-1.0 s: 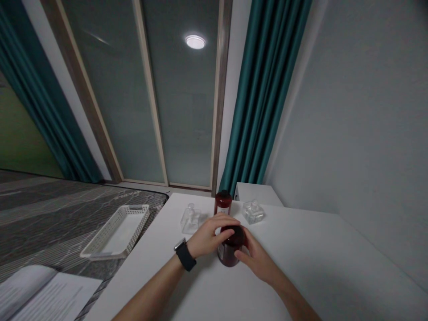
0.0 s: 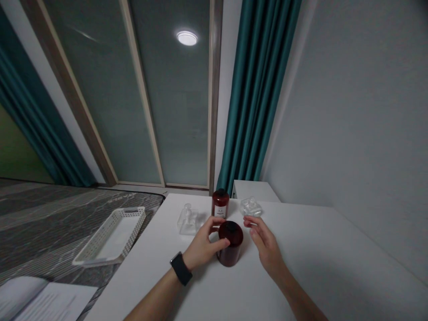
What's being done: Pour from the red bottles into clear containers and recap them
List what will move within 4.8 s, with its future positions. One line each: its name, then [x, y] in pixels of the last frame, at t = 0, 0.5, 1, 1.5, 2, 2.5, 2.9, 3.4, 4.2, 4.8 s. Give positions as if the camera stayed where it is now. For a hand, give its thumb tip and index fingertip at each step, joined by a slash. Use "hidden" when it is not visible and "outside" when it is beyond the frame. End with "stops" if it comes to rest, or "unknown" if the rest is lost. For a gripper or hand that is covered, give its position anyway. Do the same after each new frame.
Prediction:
dark red bottle: [230, 244] [234, 246] [234, 245] [234, 245] [234, 245] [234, 245] [233, 245] [234, 245] [224, 234] [222, 233]
small black bottle cap: [232, 226] [237, 228] [238, 227] [238, 228] [238, 227] [238, 227] [238, 226] [252, 221] [252, 236] [262, 228]
left hand: [228, 242]/[226, 224] [233, 243]/[229, 226] [232, 242]/[229, 225] [232, 242]/[230, 226] [232, 242]/[230, 226] [232, 242]/[230, 225] [232, 243]/[230, 226] [231, 242]/[229, 226] [225, 238]/[219, 215] [225, 236]/[218, 214]
right hand: [250, 228]/[244, 218] [247, 231]/[242, 218] [244, 234]/[239, 220] [243, 234]/[240, 220] [244, 234]/[244, 217] [243, 234]/[241, 222] [238, 232]/[238, 229] [253, 224]/[258, 224] [251, 238]/[246, 235] [262, 232]/[258, 224]

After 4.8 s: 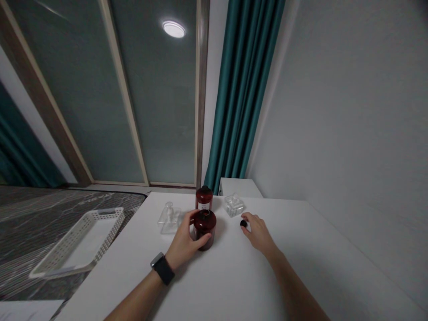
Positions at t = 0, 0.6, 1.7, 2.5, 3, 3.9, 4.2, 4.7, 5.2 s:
clear square container: [234, 206] [234, 206] [230, 239] [229, 249] [227, 258] [223, 266] [222, 263] [219, 268] [221, 268]
white pump head with tube: [235, 198] [235, 198] [231, 231] [231, 240] [228, 250] [225, 255] [224, 254] [224, 258] [225, 258]
left hand: [207, 233]/[200, 211] [207, 232]/[200, 211] [205, 229]/[198, 209] [201, 228]/[196, 206] [223, 261]/[231, 241] [230, 266]/[229, 250] [224, 277]/[223, 248] [216, 283]/[215, 246] [217, 283]/[216, 251]
right hand: [244, 227]/[240, 219] [242, 217]/[246, 205] [226, 247]/[237, 213] [229, 259]/[235, 222] [230, 274]/[228, 231] [226, 285]/[224, 248] [225, 289]/[225, 236] [226, 261]/[231, 228] [228, 262]/[231, 232]

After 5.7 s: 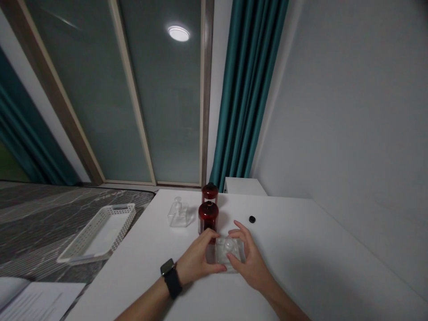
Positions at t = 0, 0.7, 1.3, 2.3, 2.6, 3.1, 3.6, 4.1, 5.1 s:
white pump head with tube: [230, 244] [229, 244] [230, 244] [231, 243] [235, 242] [243, 237] [248, 233] stops
right hand: [230, 255]/[234, 225] [230, 253]/[236, 223] [229, 255]/[232, 226] [230, 248]/[230, 228] [235, 248]/[233, 231] [244, 242]/[241, 230] [249, 235]/[249, 221] [250, 232]/[250, 219] [248, 233]/[251, 216]

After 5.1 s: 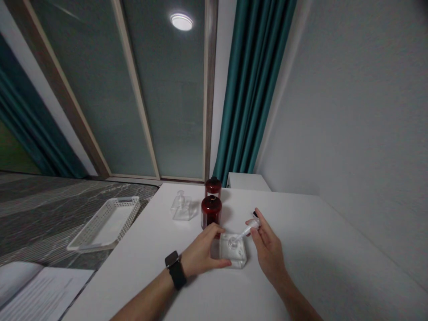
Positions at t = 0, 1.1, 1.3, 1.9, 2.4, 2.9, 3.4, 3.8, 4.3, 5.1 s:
white pump head with tube: [251, 226] [265, 200] [265, 199] [263, 204] [268, 206] [264, 209] stops
left hand: [228, 265]/[227, 236] [227, 263]/[227, 237] [227, 263]/[227, 236] [229, 263]/[228, 236] [227, 262]/[228, 236] [226, 262]/[228, 236] [226, 262]/[228, 237] [226, 263]/[227, 236] [228, 265]/[227, 236] [216, 210]/[212, 193]
right hand: [253, 227]/[255, 210] [264, 199]/[265, 194] [263, 200]/[263, 194] [259, 205]/[261, 200] [269, 205]/[274, 199] [264, 212]/[264, 199] [265, 211]/[267, 199] [263, 211]/[261, 205] [244, 267]/[239, 236] [241, 264]/[239, 238]

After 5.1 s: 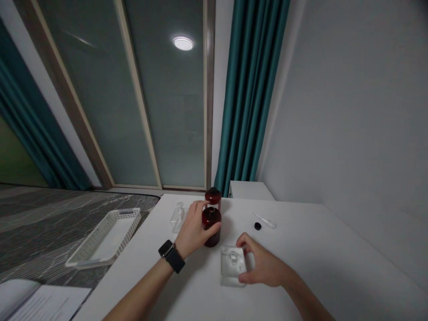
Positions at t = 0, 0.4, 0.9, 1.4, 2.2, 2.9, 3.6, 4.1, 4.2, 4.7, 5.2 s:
dark red bottle: [211, 226] [210, 230] [210, 235] [212, 234] [215, 238] [214, 233] stops
clear square container: [233, 266] [231, 255] [233, 241] [233, 239] [240, 240] [244, 235] [241, 239] [243, 239] [243, 239] [243, 236] [244, 233]
left hand: [216, 223]/[211, 205] [214, 231]/[211, 212] [216, 239]/[209, 214] [218, 244]/[214, 220] [225, 253]/[217, 222] [219, 249]/[215, 218] [219, 250]/[217, 220] [220, 250]/[216, 221] [220, 250]/[216, 220] [219, 246]/[213, 219] [220, 245]/[214, 218]
right hand: [243, 282]/[240, 252] [240, 267]/[237, 244] [231, 253]/[237, 220] [230, 252]/[234, 229] [232, 252]/[242, 223] [238, 243]/[252, 213] [234, 251]/[247, 230] [235, 249]/[246, 229] [235, 249]/[246, 230] [234, 247]/[244, 226] [235, 244]/[245, 225]

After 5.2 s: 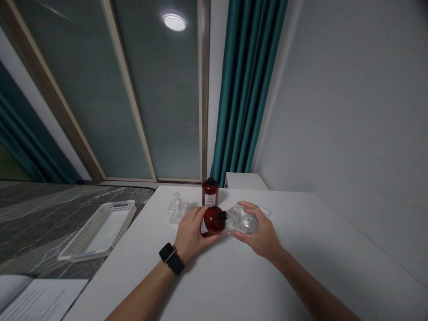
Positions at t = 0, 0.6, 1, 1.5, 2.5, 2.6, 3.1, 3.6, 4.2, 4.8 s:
right hand: [233, 231]/[242, 213] [235, 229]/[240, 211] [235, 227]/[240, 209] [236, 226]/[239, 208] stops

